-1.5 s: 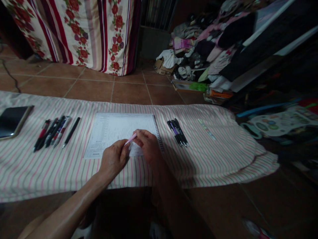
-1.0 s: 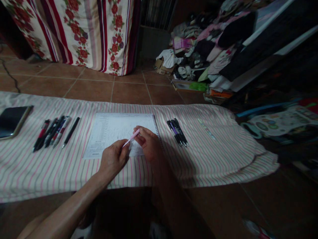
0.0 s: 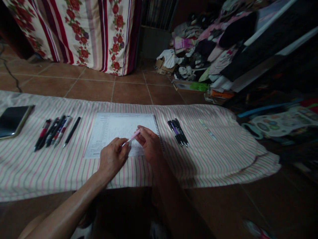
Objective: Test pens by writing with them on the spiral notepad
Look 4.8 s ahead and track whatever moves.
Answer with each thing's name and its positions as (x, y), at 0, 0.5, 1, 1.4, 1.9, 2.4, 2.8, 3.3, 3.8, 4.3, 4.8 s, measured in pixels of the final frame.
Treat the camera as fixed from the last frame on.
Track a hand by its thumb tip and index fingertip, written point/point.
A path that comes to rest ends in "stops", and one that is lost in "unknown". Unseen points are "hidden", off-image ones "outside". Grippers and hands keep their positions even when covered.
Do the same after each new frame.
pink pen barrel: (124, 144) (124, 145) (123, 143) (123, 143) (123, 143) (122, 140) (123, 141) (124, 141) (117, 142) (112, 144) (113, 143)
pink pen grip tip: (137, 133) (145, 130) (147, 132) (146, 133) stops
white ink refill: (131, 139) (131, 140) (128, 139) (128, 139) (128, 139) (127, 137) (128, 139) (129, 137) (122, 139) (117, 139) (118, 140)
left hand: (128, 144)/(128, 142) (126, 145)/(127, 143) (124, 144)/(124, 142) (124, 144)/(124, 142) (124, 144)/(124, 142) (122, 142)/(123, 141) (123, 143)/(124, 141) (124, 144)/(125, 142) (117, 144)/(118, 143) (112, 145)/(112, 143) (113, 145)/(114, 144)
right hand: (141, 128)/(139, 127) (149, 126)/(148, 125) (151, 127)/(153, 124) (151, 129)/(149, 126) (151, 131)/(148, 127) (135, 135)/(133, 139) (135, 132)/(133, 136) (135, 131)/(134, 135) (136, 132)/(135, 135) (130, 135)/(129, 135) (134, 132)/(132, 133)

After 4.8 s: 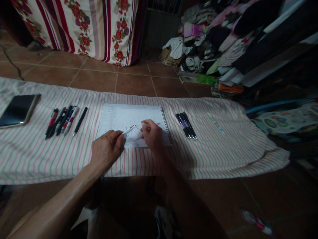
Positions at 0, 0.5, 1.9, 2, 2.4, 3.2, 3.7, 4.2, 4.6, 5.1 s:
pink pen barrel: (122, 134) (126, 131) (126, 130) (125, 131) (124, 131) (122, 132) (118, 132) (114, 131) stops
white ink refill: (127, 131) (131, 127) (151, 124) (151, 124) (150, 123) (151, 124) (146, 125) (148, 125) (152, 125) (154, 126)
left hand: (122, 136)/(122, 135) (126, 133)/(126, 132) (128, 135)/(128, 127) (127, 134)/(127, 129) (126, 133)/(128, 129) (126, 136)/(125, 127) (136, 135)/(133, 130) (139, 133)/(137, 131) (143, 133)/(142, 131) (145, 134)/(144, 131)
right hand: (143, 124)/(140, 124) (147, 124)/(144, 125) (158, 118)/(157, 119) (158, 118)/(156, 119) (158, 118)/(157, 119) (159, 118)/(157, 120) (156, 118)/(154, 120) (156, 119)/(154, 121) (154, 121)/(152, 122) (156, 121)/(153, 124)

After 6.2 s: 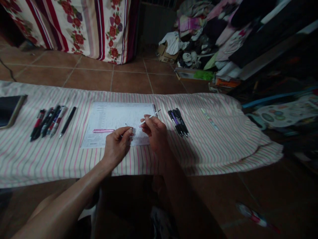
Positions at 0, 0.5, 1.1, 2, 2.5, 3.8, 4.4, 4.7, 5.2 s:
white ink refill: (150, 118) (149, 118) (141, 117) (137, 116) (135, 121) (130, 122) (135, 121) stops
left hand: (132, 130)/(133, 130) (131, 132)/(133, 132) (123, 132)/(127, 131) (122, 133)/(124, 131) (123, 131)/(126, 128) (123, 134)/(125, 131) (123, 133)/(125, 133) stops
right hand: (146, 116)/(144, 118) (146, 118)/(143, 117) (137, 118)/(141, 115) (134, 118)/(132, 118) (132, 121)/(129, 122) (126, 126)/(126, 127) (131, 121)/(131, 125) (132, 120)/(133, 123) (131, 121)/(131, 122)

